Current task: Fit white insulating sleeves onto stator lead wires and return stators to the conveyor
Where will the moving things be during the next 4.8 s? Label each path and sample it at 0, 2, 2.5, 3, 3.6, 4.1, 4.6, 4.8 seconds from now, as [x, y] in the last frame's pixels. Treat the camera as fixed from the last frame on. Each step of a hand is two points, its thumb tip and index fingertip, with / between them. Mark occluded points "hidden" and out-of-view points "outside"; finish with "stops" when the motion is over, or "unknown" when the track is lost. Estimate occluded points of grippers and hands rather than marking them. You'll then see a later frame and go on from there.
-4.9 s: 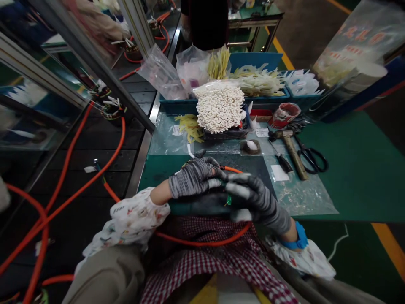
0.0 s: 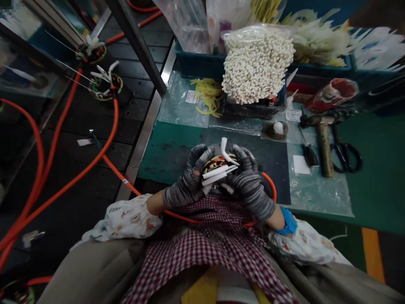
copper-wound stator with orange cable: [219, 170] [215, 149] [215, 150] [216, 151] [217, 150] [215, 150] stops
green curved circuit board: hidden [221, 152] [215, 159] [221, 159] [221, 158] [220, 160] hidden hidden
white cable tie: hidden hidden [267, 116] [241, 169] [227, 159] [218, 153] [223, 154] [223, 164]
left hand: [214, 179]/[212, 151] [213, 170]/[222, 159] [215, 167]/[220, 156] [218, 168]/[216, 161] [220, 167]/[217, 161] stops
right hand: [216, 178]/[219, 157] [261, 114]/[268, 101] [276, 96]/[283, 97] [262, 168]/[268, 169] unknown

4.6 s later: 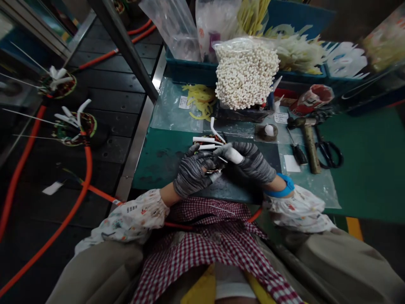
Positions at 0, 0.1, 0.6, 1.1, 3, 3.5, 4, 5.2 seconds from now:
white cable tie: [221, 159] [222, 169] [218, 166] [212, 153] [221, 139] [221, 139] [221, 140] [225, 140]
left hand: [220, 170]/[219, 165] [219, 171]/[217, 166] [219, 170]/[216, 165] [219, 172]/[216, 167] [210, 173]/[205, 166] [210, 171]/[206, 167] [210, 171]/[206, 167] [211, 173]/[208, 165]
right hand: [219, 154]/[214, 155] [219, 159]/[217, 157] [219, 177]/[217, 173] [215, 142]/[211, 144] [254, 225]/[260, 225] [285, 125]/[282, 123] [249, 110]/[258, 87] [267, 167]/[276, 166]

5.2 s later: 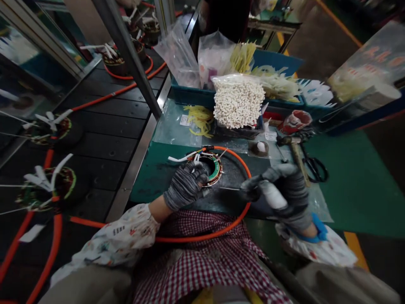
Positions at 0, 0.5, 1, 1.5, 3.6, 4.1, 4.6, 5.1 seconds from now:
copper-wound stator with orange cable: [207, 168] [207, 168] [207, 168] [204, 170] [207, 165] [208, 172] [210, 186] [215, 183]
white cable tie: [222, 154] [222, 153] [223, 153] [222, 154] [224, 153] [231, 175] [226, 194] hidden
white cable tie: [244, 187] [223, 192] [216, 189] [208, 174] hidden [211, 196] [215, 215] [220, 212]
small white glue bottle: [261, 147] [261, 147] [261, 147] [261, 147] [264, 143] [223, 191] [224, 201] [237, 194]
left hand: [209, 186]/[207, 177] [211, 186]/[206, 177] [212, 185]/[206, 177] [212, 185]/[210, 177] [207, 156]/[206, 152] [206, 164]/[206, 152] [209, 191]/[212, 173] [220, 184]/[226, 170]
right hand: [261, 178]/[268, 178] [245, 208]/[249, 208] [224, 205]/[221, 199] [212, 167]/[206, 169] [264, 142]/[265, 141] [222, 196]/[221, 187] [216, 206]/[215, 197] [230, 194]/[230, 189]

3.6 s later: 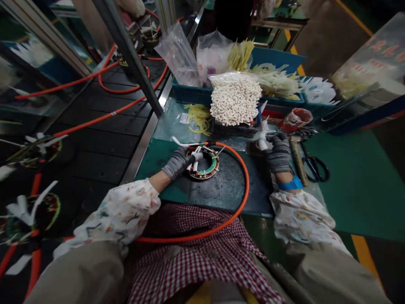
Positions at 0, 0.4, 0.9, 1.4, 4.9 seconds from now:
copper-wound stator with orange cable: [203, 162] [203, 168] [204, 181] [210, 179] [39, 243]
white cable tie: [220, 151] [226, 172] [219, 190] hidden hidden
white cable tie: hidden [206, 192] [208, 210] [213, 207] hidden
small white glue bottle: [261, 142] [217, 187] [217, 196] [230, 190] [259, 147]
left hand: [203, 153]/[204, 150] [202, 161]/[203, 149] [204, 186]/[208, 170] [214, 180]/[221, 167] [110, 222]/[109, 194]
right hand: [261, 141]/[263, 140] [217, 192]/[217, 184] [210, 201]/[210, 193] [224, 190]/[225, 186] [97, 207]/[108, 199]

